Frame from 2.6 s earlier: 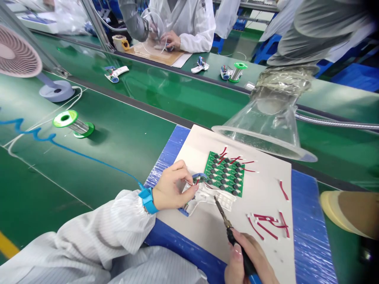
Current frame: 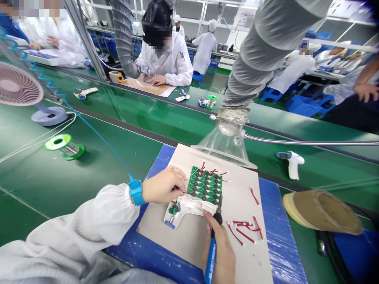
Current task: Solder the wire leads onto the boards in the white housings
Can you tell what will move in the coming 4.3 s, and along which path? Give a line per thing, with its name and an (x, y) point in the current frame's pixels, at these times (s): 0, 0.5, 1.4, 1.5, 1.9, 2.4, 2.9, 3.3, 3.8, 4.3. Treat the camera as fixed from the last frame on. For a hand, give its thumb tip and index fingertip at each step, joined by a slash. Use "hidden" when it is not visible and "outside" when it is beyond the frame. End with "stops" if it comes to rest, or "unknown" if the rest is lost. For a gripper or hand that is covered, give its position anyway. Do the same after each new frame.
blue-handled soldering iron: (214, 241) (213, 239) (226, 246) (223, 247) (220, 252) (219, 253) (220, 252) (221, 251) (219, 248) (219, 247)
left hand: (185, 193)/(184, 199) (193, 201)/(189, 203) (193, 205)/(193, 212) (193, 206)/(193, 213) (193, 206)/(193, 213) (193, 206)/(193, 212) (194, 206)/(193, 212) stops
right hand: (208, 227)/(207, 212) (210, 229)/(206, 212) (219, 239)/(221, 230) (219, 244)/(219, 235) (218, 251)/(215, 242) (217, 251)/(213, 242) (219, 249)/(216, 242) (219, 249)/(217, 240) (217, 244)/(216, 235) (216, 245)/(215, 235)

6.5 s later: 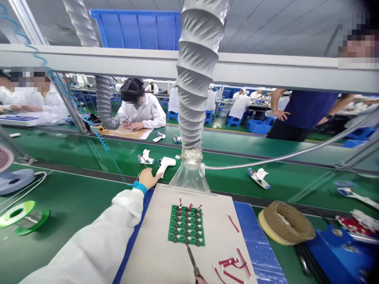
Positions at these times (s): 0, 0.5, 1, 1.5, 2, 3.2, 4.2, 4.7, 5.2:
white housing with board and wires: (165, 165) (149, 172) (166, 248) (170, 259) (167, 263) (160, 268) stops
left hand: (159, 174)/(154, 171) (145, 171)/(144, 168) outside/(188, 257) (161, 241)/(176, 232) (164, 231)/(164, 236) (155, 257)/(153, 266) (157, 258)/(154, 267) stops

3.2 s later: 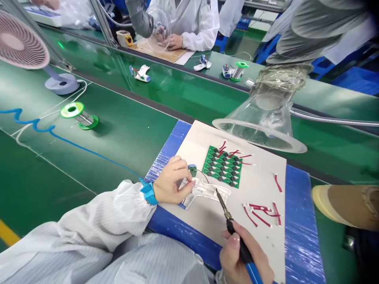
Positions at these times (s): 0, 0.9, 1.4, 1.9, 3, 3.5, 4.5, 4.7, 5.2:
blue-handled soldering iron: (236, 237) (231, 235) (232, 235) hidden (234, 229) (232, 230) (236, 231) (242, 234) (230, 236)
left hand: (193, 180)/(191, 185) (195, 181)/(192, 186) (195, 181)/(191, 186) (195, 180)/(192, 185) (198, 177)/(194, 181) (204, 173)/(209, 173) (206, 188)/(208, 191) stops
right hand: (230, 234)/(235, 221) (230, 229)/(227, 223) (231, 230)/(228, 224) unknown

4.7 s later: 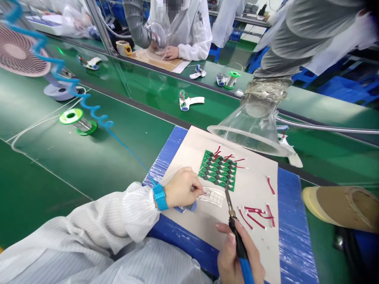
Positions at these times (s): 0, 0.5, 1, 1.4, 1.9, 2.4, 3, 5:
blue-handled soldering iron: (237, 237) (226, 238) (225, 238) (230, 239) (231, 237) (230, 235) (232, 235) hidden
white housing with board and wires: (200, 196) (200, 195) (199, 195) (199, 195) (200, 195) (200, 195) (199, 195) (179, 71)
white housing with board and wires: (288, 148) (288, 148) (288, 148) (288, 148) (288, 148) (288, 148) (288, 148) (197, 112)
left hand: (202, 192)/(204, 196) (202, 191)/(203, 194) (202, 191)/(204, 195) (201, 191)/(203, 195) (202, 190)/(203, 195) (205, 189)/(204, 194) (204, 188)/(204, 193) (195, 109)/(193, 105)
right hand: (230, 232)/(234, 222) (226, 235)/(224, 227) (225, 234)/(223, 227) (229, 235)/(227, 228) (228, 233)/(227, 225) (226, 229)/(225, 221) (228, 230)/(228, 222) unknown

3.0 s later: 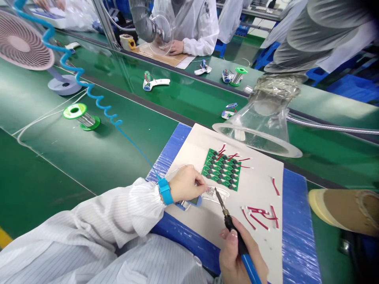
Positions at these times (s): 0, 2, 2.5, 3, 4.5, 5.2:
blue-handled soldering iron: (235, 234) hidden hidden (245, 224) (235, 239) (232, 239)
white housing with board and wires: (203, 194) (186, 64) stops
white housing with board and wires: (235, 123) (199, 111) (189, 109) (208, 180) (205, 193) (204, 194)
left hand: (207, 187)/(206, 192) (199, 106)/(197, 102) (179, 111)/(174, 107) (187, 188)/(182, 176) (203, 180)/(201, 183) (203, 182)/(201, 185)

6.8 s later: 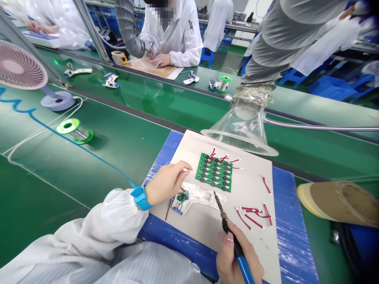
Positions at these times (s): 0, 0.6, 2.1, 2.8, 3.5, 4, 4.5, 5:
blue-handled soldering iron: (231, 237) (226, 235) (219, 237) (213, 230) (226, 231) (236, 236) (230, 239) (230, 239)
left hand: (185, 173)/(190, 173) (167, 199)/(179, 184) (190, 187)/(190, 183) (188, 177)/(188, 181) (200, 189)/(202, 193) (201, 190)/(201, 196) (204, 193)/(201, 198) (203, 193)/(201, 197)
right hand: (228, 233)/(226, 223) (219, 218)/(223, 204) (214, 218)/(218, 202) (214, 221)/(213, 199) (217, 218)/(220, 204) (231, 232)/(233, 220) (227, 236)/(226, 226) (226, 236)/(226, 225)

